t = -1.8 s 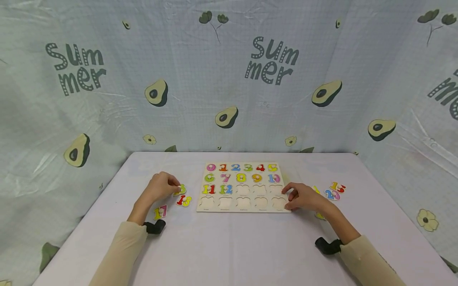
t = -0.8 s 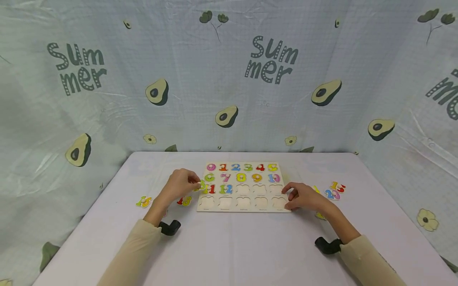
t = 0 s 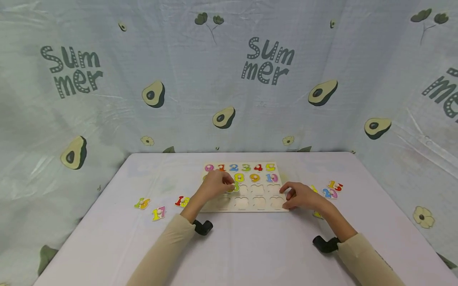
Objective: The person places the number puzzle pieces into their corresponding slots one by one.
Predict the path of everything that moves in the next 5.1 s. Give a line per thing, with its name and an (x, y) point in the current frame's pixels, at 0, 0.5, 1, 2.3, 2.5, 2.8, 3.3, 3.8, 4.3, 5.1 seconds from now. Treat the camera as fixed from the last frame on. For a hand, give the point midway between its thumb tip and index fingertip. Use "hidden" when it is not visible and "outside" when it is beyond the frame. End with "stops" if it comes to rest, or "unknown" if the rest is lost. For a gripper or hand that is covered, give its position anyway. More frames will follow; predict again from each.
yellow-green number 13 piece: (234, 187) (243, 188) stops
left hand: (231, 186) (240, 187) (240, 188) (238, 185) (235, 185) (225, 186) (204, 193) (196, 193) (197, 199) (198, 200)
right hand: (278, 200) (278, 200) (278, 200) (278, 200) (278, 200) (278, 200) (279, 197) (298, 180) (311, 181) (306, 191)

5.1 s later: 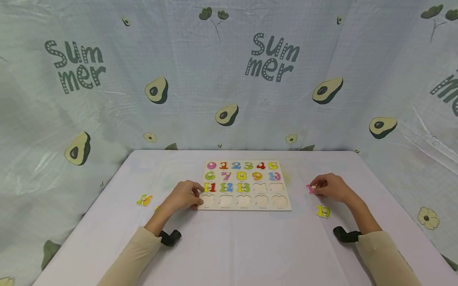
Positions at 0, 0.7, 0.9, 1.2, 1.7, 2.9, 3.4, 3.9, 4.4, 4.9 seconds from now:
pink-yellow number 14 piece: (313, 189) (313, 187) (313, 186) (311, 183) (298, 180) (261, 184) (259, 187) stops
right hand: (309, 189) (309, 186) (309, 185) (307, 183) (295, 179) (258, 183) (257, 186) stops

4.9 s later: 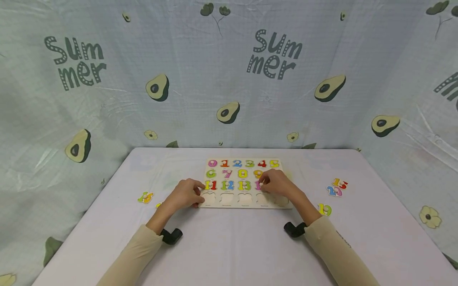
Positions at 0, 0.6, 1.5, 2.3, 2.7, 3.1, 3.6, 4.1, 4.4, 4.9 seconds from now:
yellow-red number 15 piece: (340, 184) (340, 184) (340, 184) (340, 184) (341, 183) (342, 183) (340, 182) (335, 176) (330, 174) (314, 172)
right hand: (257, 186) (261, 181) (315, 168) (338, 180) (338, 183) (338, 183) (338, 181) (331, 175) (325, 174) (309, 172)

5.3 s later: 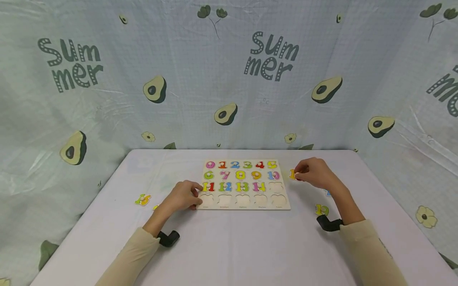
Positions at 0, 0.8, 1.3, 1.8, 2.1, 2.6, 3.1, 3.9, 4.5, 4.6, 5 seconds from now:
yellow-red number 15 piece: (296, 175) (275, 180) (276, 185) stops
left hand: (200, 196) (200, 196) (200, 196) (200, 196) (200, 196) (199, 196) (199, 196) (193, 189) (155, 183) (148, 187) (137, 197)
right hand: (292, 175) (271, 179) (271, 184) (271, 186) (272, 186) (271, 187) (271, 188) (272, 189) (279, 194) stops

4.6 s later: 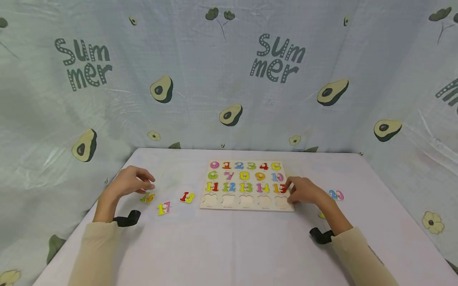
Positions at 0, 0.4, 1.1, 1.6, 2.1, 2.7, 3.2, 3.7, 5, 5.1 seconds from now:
green-orange number 16 piece: (147, 198) (147, 198) (148, 197) (150, 195) (169, 184) (199, 185) (211, 195) (212, 198) stops
left hand: (153, 185) (142, 195) (145, 198) (148, 195) (168, 184) (198, 186) (209, 195) (210, 199) (196, 182) (193, 181)

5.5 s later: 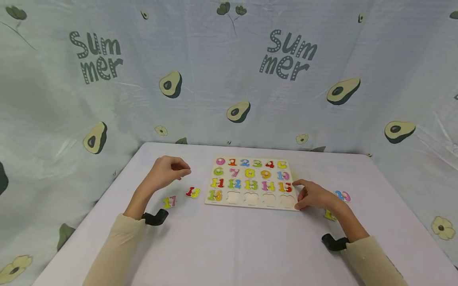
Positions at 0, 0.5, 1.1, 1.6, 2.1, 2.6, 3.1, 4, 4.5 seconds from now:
yellow-pink number 17 piece: (170, 203) (170, 203) (170, 203) (170, 201) (181, 191) (209, 188) (232, 191) (235, 196) (235, 196)
left hand: (187, 173) (168, 195) (169, 202) (169, 201) (179, 192) (207, 189) (229, 192) (232, 197) (232, 197)

